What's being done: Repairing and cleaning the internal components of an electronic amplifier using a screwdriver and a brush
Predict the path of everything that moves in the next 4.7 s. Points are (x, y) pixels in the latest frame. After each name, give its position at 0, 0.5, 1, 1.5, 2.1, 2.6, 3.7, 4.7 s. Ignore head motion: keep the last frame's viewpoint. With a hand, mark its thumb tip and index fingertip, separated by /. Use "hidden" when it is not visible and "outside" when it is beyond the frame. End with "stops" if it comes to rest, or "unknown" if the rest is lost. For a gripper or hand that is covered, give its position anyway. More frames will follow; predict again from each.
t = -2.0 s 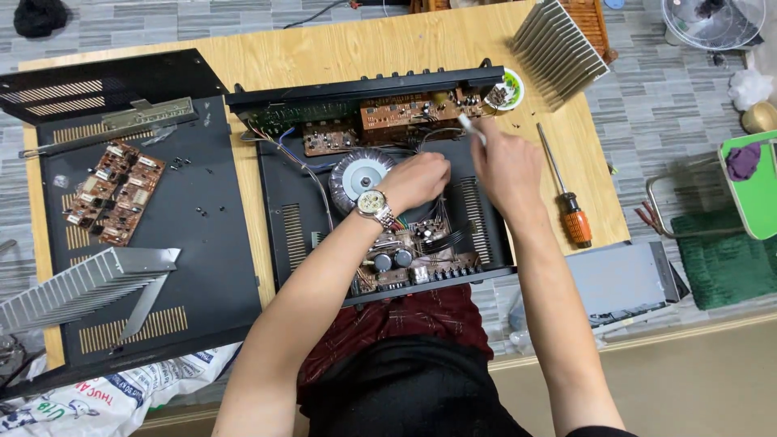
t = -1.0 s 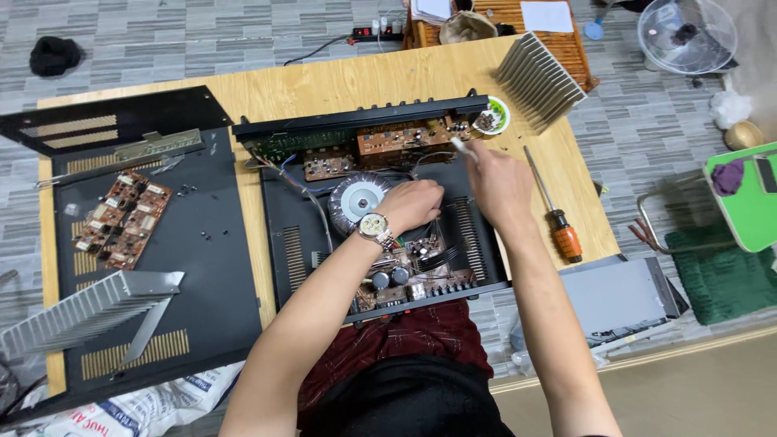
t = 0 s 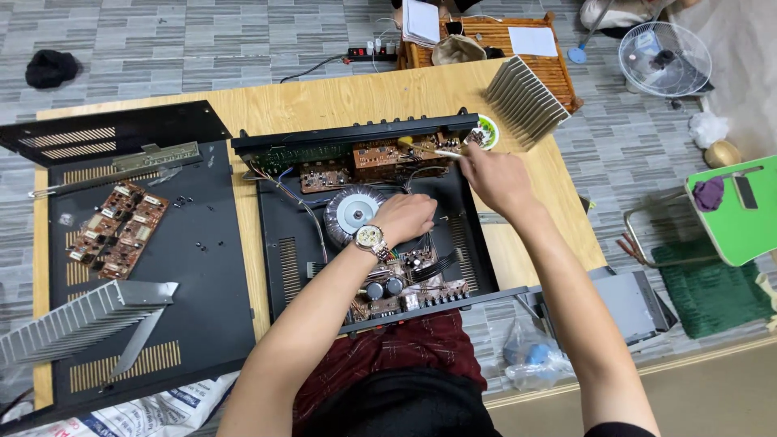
white and yellow toothbrush: (447, 153) (470, 164) (459, 178) (458, 165) (459, 169) (456, 167) (469, 163) (504, 169)
right hand: (463, 161)/(472, 157) (485, 171)/(494, 187) (474, 185)/(487, 199) (472, 175)/(484, 191) (470, 181)/(485, 194) (465, 178)/(483, 190) (478, 176)/(493, 191) (517, 179)/(529, 194)

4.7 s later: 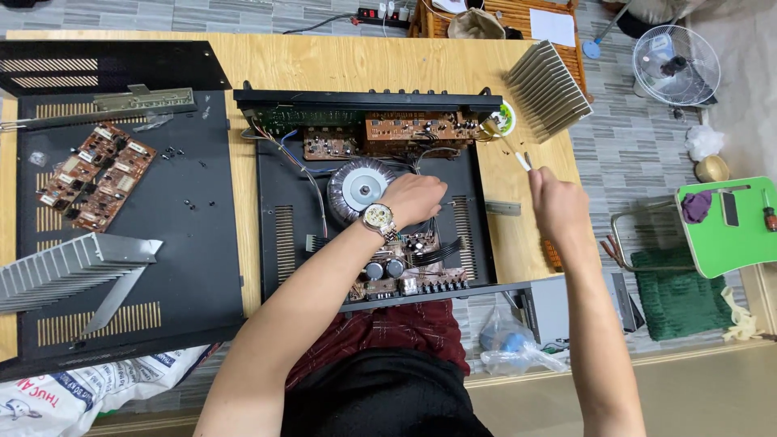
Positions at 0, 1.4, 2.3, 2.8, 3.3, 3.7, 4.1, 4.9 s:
white and yellow toothbrush: (521, 159) (469, 117) (469, 113) (519, 134) (515, 142) (496, 126) (512, 139) (509, 129)
right hand: (533, 172)/(542, 188) (478, 133)/(492, 136) (477, 133)/(485, 130) (529, 140)/(532, 154) (528, 143)/(526, 155) (508, 129)/(511, 141) (522, 145)/(522, 163) (520, 133)/(520, 145)

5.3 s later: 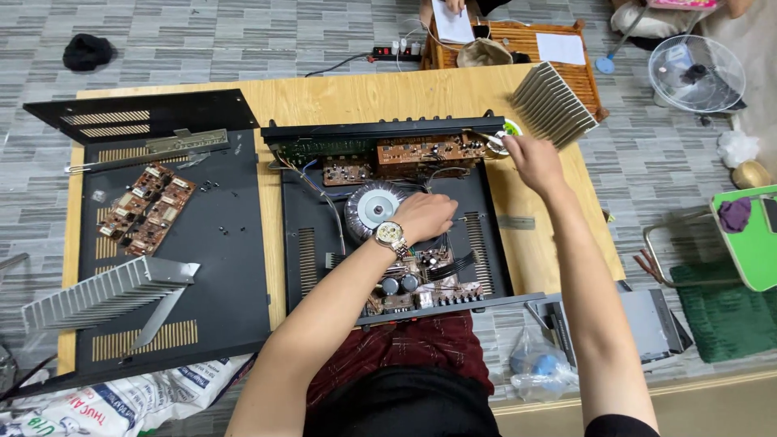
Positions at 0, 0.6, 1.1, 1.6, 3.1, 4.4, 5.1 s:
white and yellow toothbrush: (495, 140) (514, 160) (526, 183) (507, 183) (527, 187) (511, 165) (516, 167)
right hand: (505, 140)/(510, 151) (522, 161)/(522, 179) (537, 190)/(539, 208) (516, 194)/(517, 196) (536, 198)/(538, 204) (521, 172)/(518, 168) (526, 173)/(521, 168)

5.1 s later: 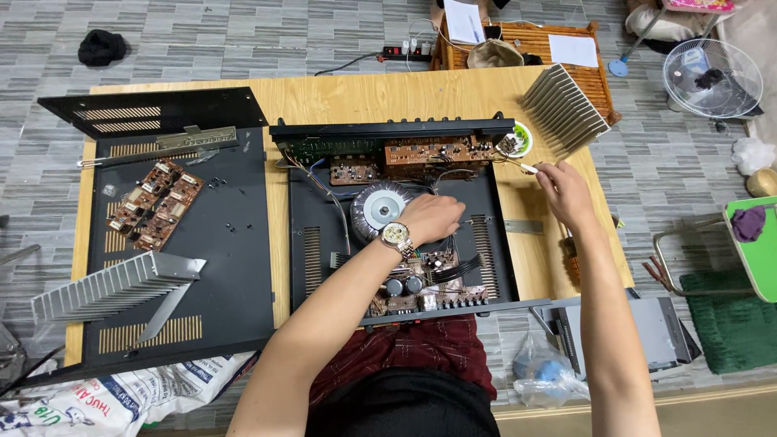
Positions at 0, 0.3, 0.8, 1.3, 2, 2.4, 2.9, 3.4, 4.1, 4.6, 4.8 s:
white and yellow toothbrush: (527, 168) (514, 163) (499, 155) (523, 161) (510, 156) (511, 154) (510, 154) (513, 157) (540, 171) (526, 200) (506, 213)
right hand: (537, 174)/(532, 169) (523, 168)/(519, 164) (509, 163)/(509, 160) (532, 167)/(530, 162) (517, 163)/(515, 159) (518, 160)/(512, 153) (516, 158)/(511, 153) (518, 165)/(512, 162) (552, 178)/(550, 184) (531, 225)/(536, 219) (517, 234)/(518, 220)

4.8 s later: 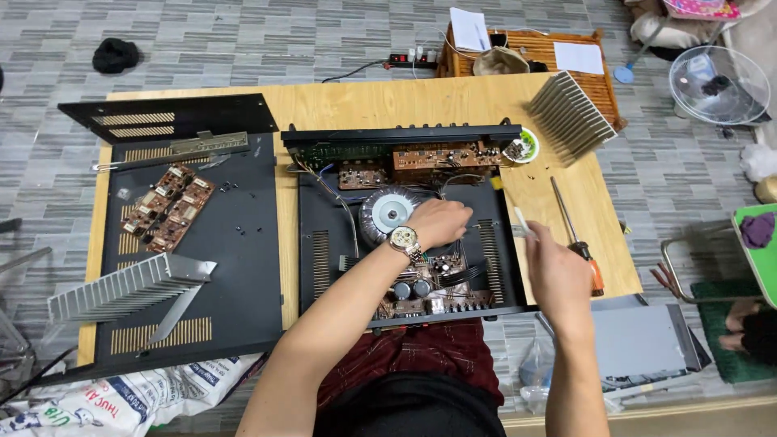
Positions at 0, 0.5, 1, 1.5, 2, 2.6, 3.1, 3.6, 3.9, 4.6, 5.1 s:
white and yellow toothbrush: (520, 218) (493, 191) (489, 176) (489, 167) (487, 177) (486, 195) (477, 183) (478, 193) (471, 192) stops
right hand: (530, 240)/(531, 225) (505, 232)/(498, 195) (495, 220)/(496, 178) (487, 207)/(494, 169) (499, 222)/(491, 188) (497, 242)/(491, 203) (492, 224)/(485, 190) (497, 234)/(488, 200) (490, 234)/(481, 197) (488, 238)/(478, 202) (489, 231)/(480, 197)

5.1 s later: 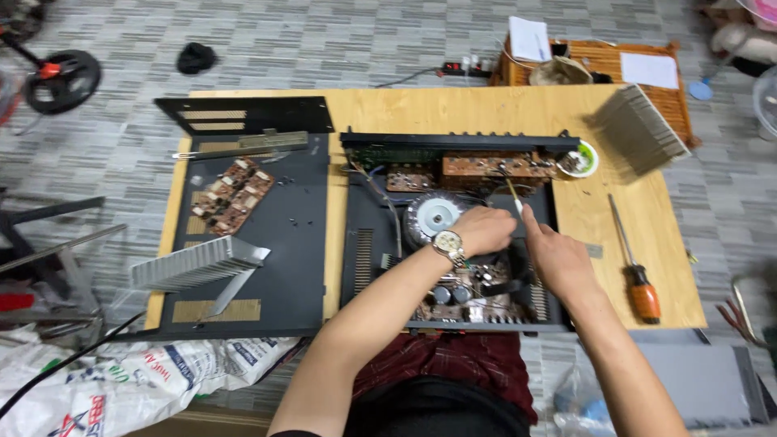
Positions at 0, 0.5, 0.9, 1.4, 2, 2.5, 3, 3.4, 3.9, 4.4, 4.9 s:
white and yellow toothbrush: (518, 204) (518, 198) (516, 192) (522, 213) (533, 223) (537, 170) (392, 169) (426, 163) (412, 170) (432, 172) (406, 169)
left hand: (506, 239)/(499, 235) (506, 241)/(499, 236) (507, 242)/(499, 236) (512, 227)/(505, 227) (537, 218)/(532, 218) (532, 199)/(532, 206) (382, 173)/(375, 174) (422, 167)/(418, 167) (404, 176)/(399, 174) (430, 176)/(423, 175) (399, 178)/(387, 179)
right hand: (535, 244)/(528, 209) (533, 237)/(525, 204) (531, 233)/(523, 201) (536, 251)/(532, 220) (545, 256)/(536, 242) (507, 260)/(513, 225) (506, 262)/(505, 244) stops

